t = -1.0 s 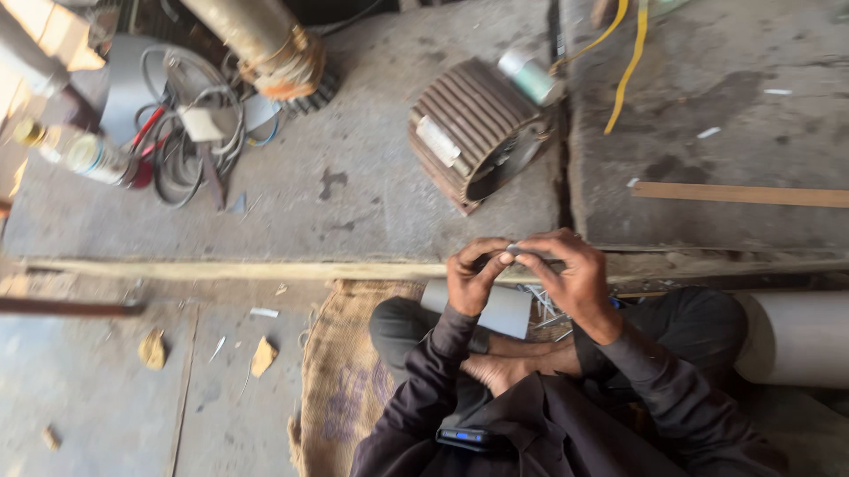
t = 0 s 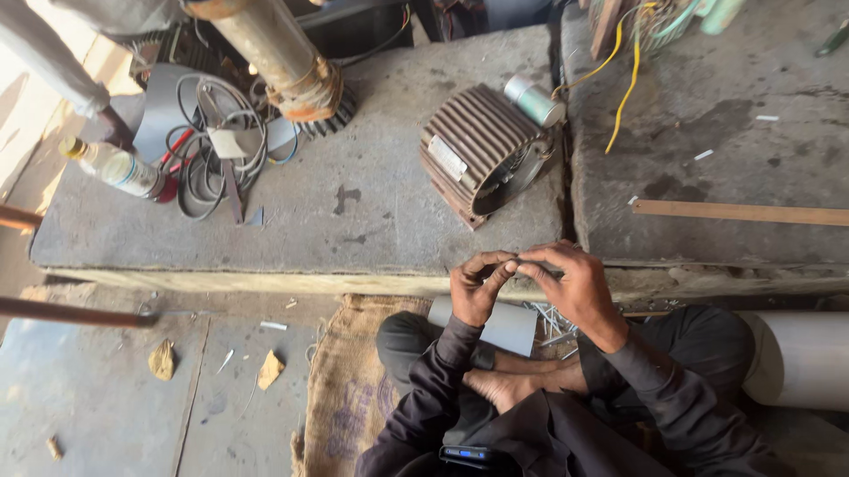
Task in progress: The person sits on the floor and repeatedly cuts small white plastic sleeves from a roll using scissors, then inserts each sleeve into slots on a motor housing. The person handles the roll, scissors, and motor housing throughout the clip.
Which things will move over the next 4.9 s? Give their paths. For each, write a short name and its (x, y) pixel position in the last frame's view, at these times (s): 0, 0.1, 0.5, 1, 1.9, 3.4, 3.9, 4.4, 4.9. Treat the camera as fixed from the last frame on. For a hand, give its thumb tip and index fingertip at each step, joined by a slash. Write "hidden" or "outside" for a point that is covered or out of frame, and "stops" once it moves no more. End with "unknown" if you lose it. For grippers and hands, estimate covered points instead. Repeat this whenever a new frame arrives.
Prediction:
small white plastic sleeve: (517, 261) (515, 262) (512, 188) hidden hidden hidden hidden (510, 267) (512, 283)
left hand: (512, 267)/(511, 259) (511, 266)/(510, 258) (418, 211)/(415, 202) (420, 216)/(417, 208) (423, 217)/(420, 208) (425, 215)/(422, 207) (426, 214)/(423, 205) (508, 272)/(511, 260) (505, 276)/(511, 267)
right hand: (522, 269)/(524, 254) (524, 265)/(525, 254) (515, 190)/(518, 187) (514, 194)/(514, 186) (513, 195)/(518, 192) (512, 190)/(522, 189) (512, 206)/(520, 196) (512, 272)/(514, 263) (516, 302)/(512, 270)

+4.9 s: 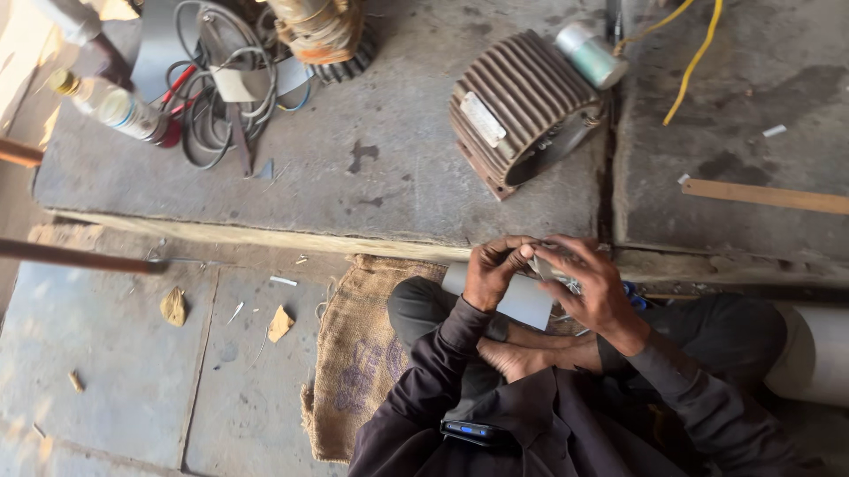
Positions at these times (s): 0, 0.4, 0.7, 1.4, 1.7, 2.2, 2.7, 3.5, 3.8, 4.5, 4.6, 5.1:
ribbed motor housing with attached capacitor: (525, 110) (525, 110) (525, 110) (524, 109) (522, 112) (519, 119) (522, 119) (518, 115) (472, 133) (482, 126) (483, 126) (462, 118)
small white plastic sleeve: (539, 261) (547, 236) (542, 229) (592, 253) (598, 246) (621, 261) (597, 198) (574, 17) (591, 30) (560, 120) (556, 131) (520, 257)
left hand: (531, 252)/(537, 242) (531, 235)/(533, 225) (530, 231)/(533, 221) (591, 69)/(538, 21) (590, 106)/(540, 36) (557, 82)/(523, 42) (517, 57)/(493, 45) (478, 76)/(465, 94) (376, 142)/(382, 144) (464, 82)/(440, 90) (447, 81)/(423, 80) (521, 267)/(518, 253)
right hand: (543, 284)/(541, 248) (539, 238)/(546, 224) (542, 229)/(545, 219) (588, 257)/(592, 246) (596, 251)/(599, 240) (619, 264)/(623, 253) (600, 194)/(595, 184) (578, 29)/(601, 4) (587, 54)/(614, 29) (585, 92)/(591, 81) (556, 149)/(561, 132) (528, 264)/(530, 254)

